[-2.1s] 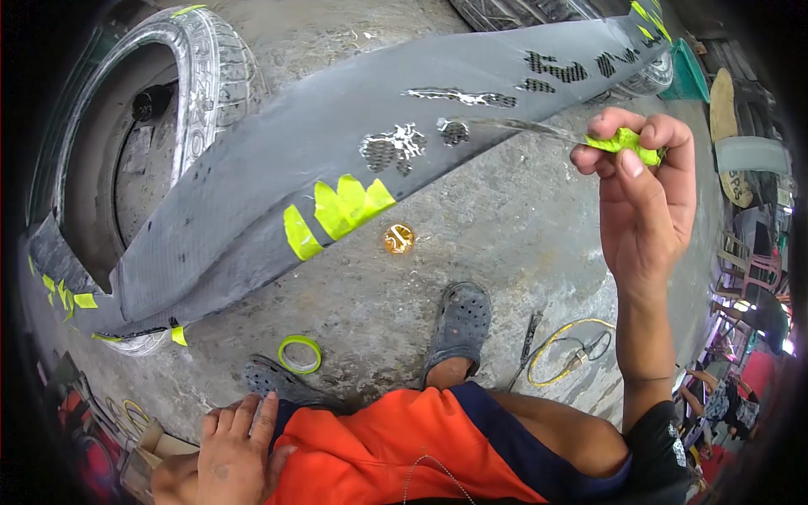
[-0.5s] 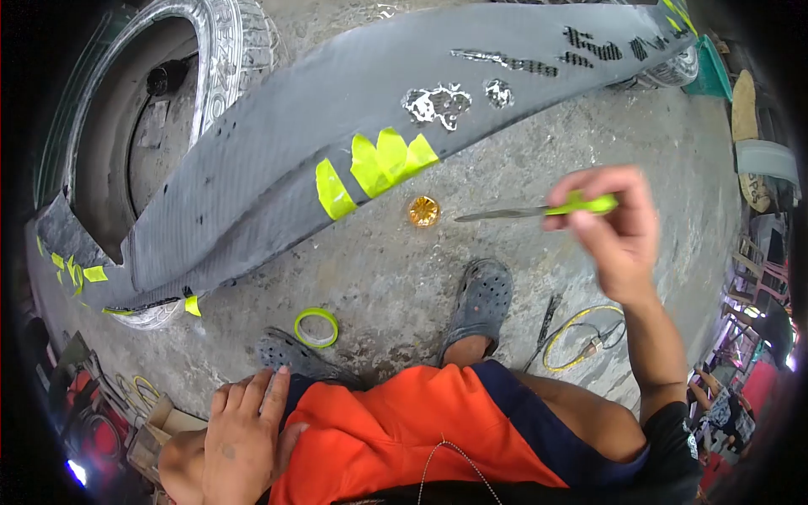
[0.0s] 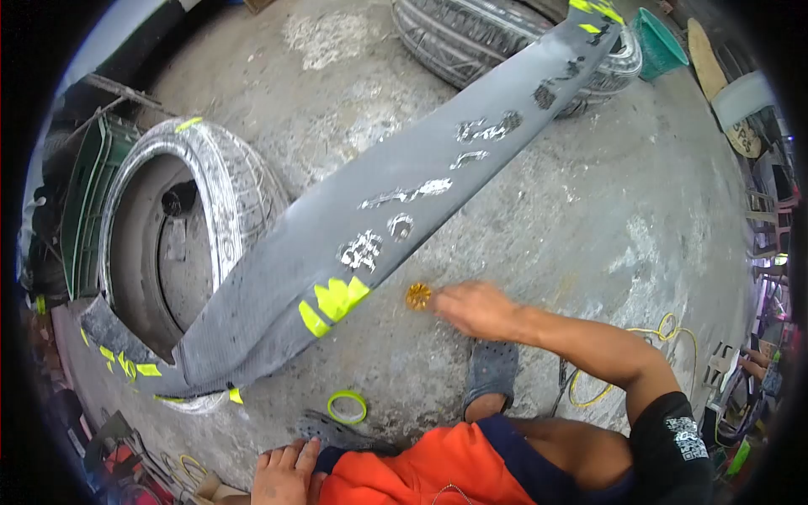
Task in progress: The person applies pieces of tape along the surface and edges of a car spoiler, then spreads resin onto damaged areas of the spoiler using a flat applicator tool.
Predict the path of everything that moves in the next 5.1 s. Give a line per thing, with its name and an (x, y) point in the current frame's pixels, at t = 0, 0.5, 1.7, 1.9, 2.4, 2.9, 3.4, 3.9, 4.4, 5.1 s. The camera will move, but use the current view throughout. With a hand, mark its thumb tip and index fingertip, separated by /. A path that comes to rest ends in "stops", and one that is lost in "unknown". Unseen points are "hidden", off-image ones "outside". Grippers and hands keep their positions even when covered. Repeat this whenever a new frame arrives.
flat metal knife with green-taped handle: (452, 296) (441, 296) (581, 161) (553, 124) (548, 125) (547, 128) (473, 170) (435, 201) (432, 212) (446, 214)
left hand: (323, 475)/(312, 440) (339, 481)/(321, 445) (348, 482)/(327, 446) (348, 485)/(327, 448) (348, 484)/(326, 447) (346, 483)/(326, 448) (343, 485)/(322, 450) (347, 491)/(324, 454) (345, 491)/(322, 454) unknown
right hand: (447, 314)/(438, 305) (443, 307)/(440, 291) (629, 149)/(617, 139) (611, 118)/(600, 110) (592, 115)/(586, 108) (601, 119)/(589, 111) (528, 149)/(520, 134) (485, 174)/(482, 155) (482, 201)/(481, 166) (499, 205)/(501, 173)

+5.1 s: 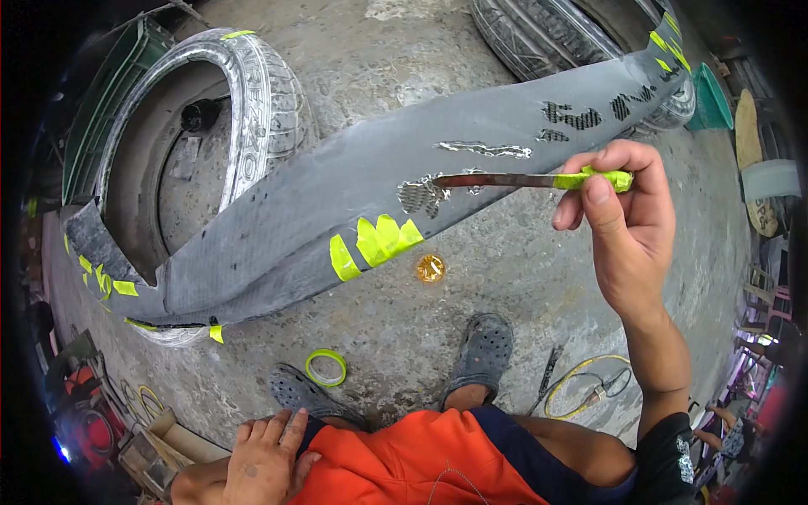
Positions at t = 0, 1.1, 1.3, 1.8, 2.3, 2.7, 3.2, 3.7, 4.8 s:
flat metal knife with green-taped handle: (533, 181) (515, 195) (545, 202) (654, 174) (681, 137) (676, 134) (676, 135) (678, 131) (666, 128)
right hand: (591, 187)/(595, 159) (569, 204)/(580, 169) (590, 210)/(599, 179) (690, 190)/(684, 179) (703, 153)/(707, 150) (695, 147)/(701, 142) (696, 147)/(703, 141) (694, 144)/(701, 138) (685, 141)/(693, 135)

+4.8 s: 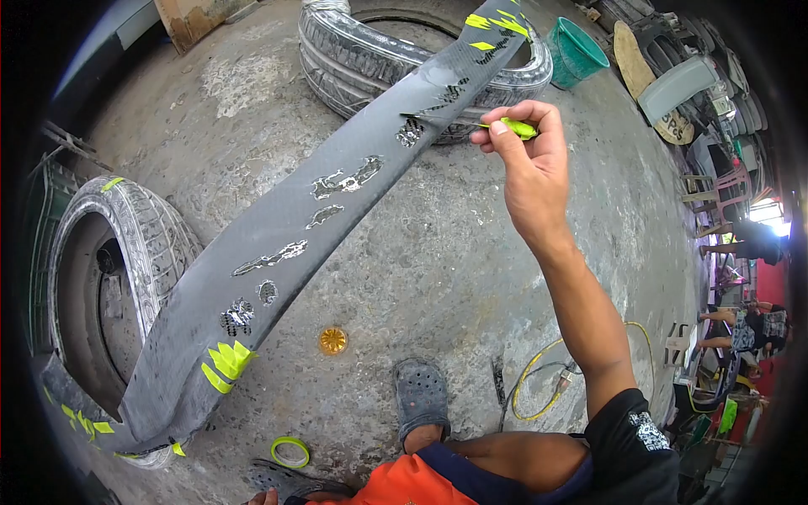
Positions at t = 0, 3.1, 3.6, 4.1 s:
flat metal knife with green-taped handle: (470, 122) (517, 90) stops
right hand: (497, 123)/(507, 110) (544, 92)/(553, 88) (536, 84)/(536, 89) (540, 86)/(539, 91)

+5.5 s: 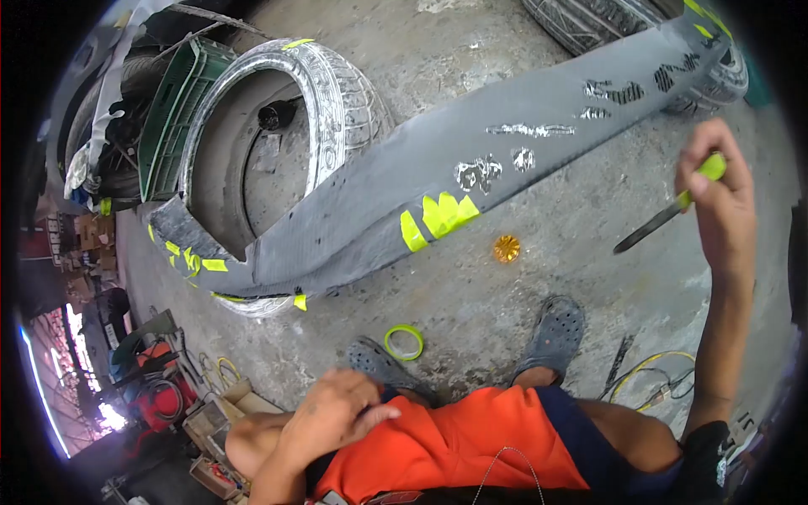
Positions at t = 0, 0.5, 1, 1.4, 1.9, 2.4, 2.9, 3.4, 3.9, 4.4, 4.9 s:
flat metal knife with green-taped handle: (670, 211) (528, 308) (542, 295) stops
longer strip of neon green tape: (449, 210) (449, 210) (454, 216) (449, 224) (453, 238) (446, 238) stops
left hand: (390, 417)/(375, 406) (436, 213)/(437, 184) (442, 214)/(439, 207) (444, 237)/(436, 236) (454, 269)/(447, 258) (444, 247)/(434, 244) (462, 227)/(461, 210) (461, 238)/(465, 210) (476, 253)/(477, 227) (456, 203)/(455, 199) (455, 259)/(447, 251)
right hand: (691, 178)/(689, 157) (539, 318)/(531, 302) (552, 304)/(544, 292) stops

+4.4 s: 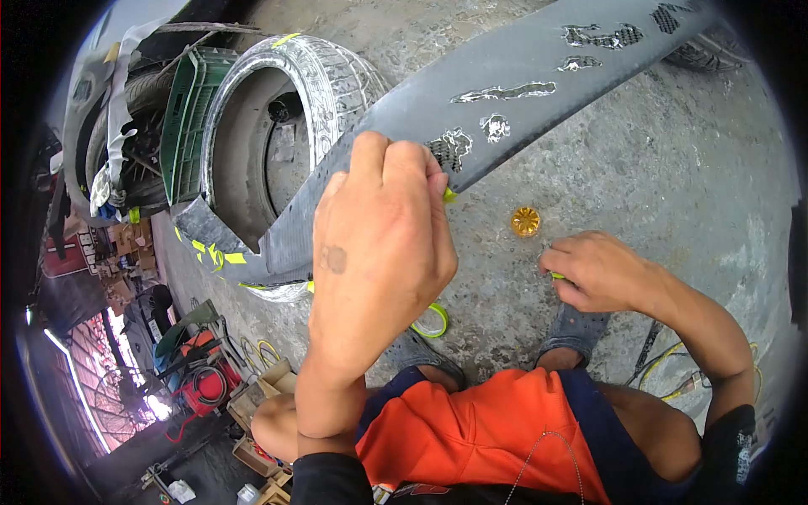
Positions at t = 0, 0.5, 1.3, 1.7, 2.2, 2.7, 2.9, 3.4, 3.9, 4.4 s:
flat metal knife with green-taped handle: (557, 274) (558, 270) (559, 270) (569, 255) (570, 246) (572, 235) (600, 197) (586, 206) (611, 210) (540, 215)
longer strip of neon green tape: (423, 222) (423, 222) (440, 214) (433, 224) (447, 222) (446, 258) (413, 253) (452, 256) (433, 250) (421, 235)
short piece of neon green tape: (449, 194) (441, 202) (453, 208) (449, 208) (494, 201) (529, 197) (581, 209) stops
left hand: (424, 184)/(420, 181) (423, 246)/(409, 239) (445, 232)/(444, 217) (439, 241)/(430, 234) (448, 247)/(450, 242) (438, 278)/(417, 269) (421, 268)/(398, 257) (449, 267)/(433, 255) (435, 264)/(423, 255) (416, 244)/(401, 236)
right hand: (565, 285)/(557, 272) (565, 281)/(557, 269) (567, 282)/(558, 267) (562, 265)/(549, 245) (493, 222)/(455, 200) (545, 206)/(553, 196) (587, 208)/(592, 198) (589, 211)/(592, 200) (589, 195)/(606, 176) (534, 222)/(543, 207)

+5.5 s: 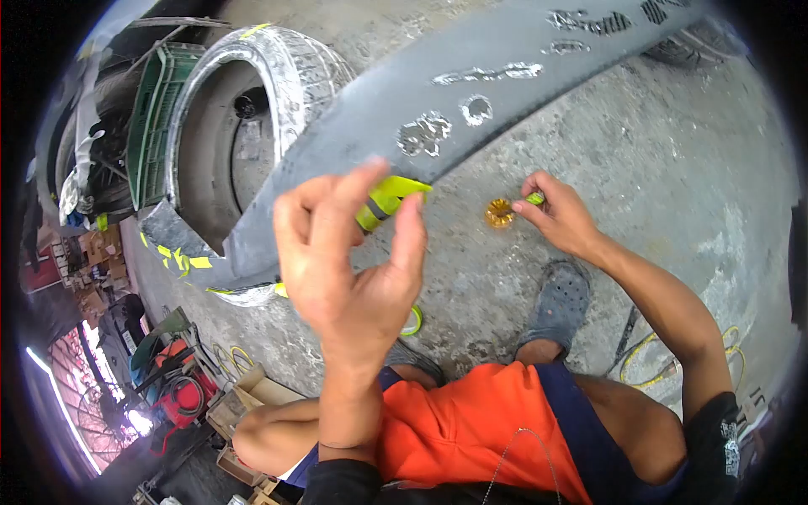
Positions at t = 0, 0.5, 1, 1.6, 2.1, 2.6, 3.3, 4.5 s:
flat metal knife with green-taped handle: (520, 205) (531, 201) (545, 196) (593, 194) (503, 127) (475, 143) (457, 157) (484, 150)
longer strip of neon green tape: (407, 187) (408, 193) (409, 195) (420, 210) stops
left hand: (405, 206)/(374, 154) (387, 208)/(369, 181) (395, 214)/(371, 194) (398, 229)/(394, 217) (404, 237)/(405, 226) unknown
right hand: (519, 207)/(530, 196) (531, 192)/(544, 188) (549, 179)/(559, 180) (632, 143)/(627, 149) (545, 59)/(552, 62) (496, 94)/(520, 73) (476, 134)/(515, 84) (512, 132)/(528, 69)

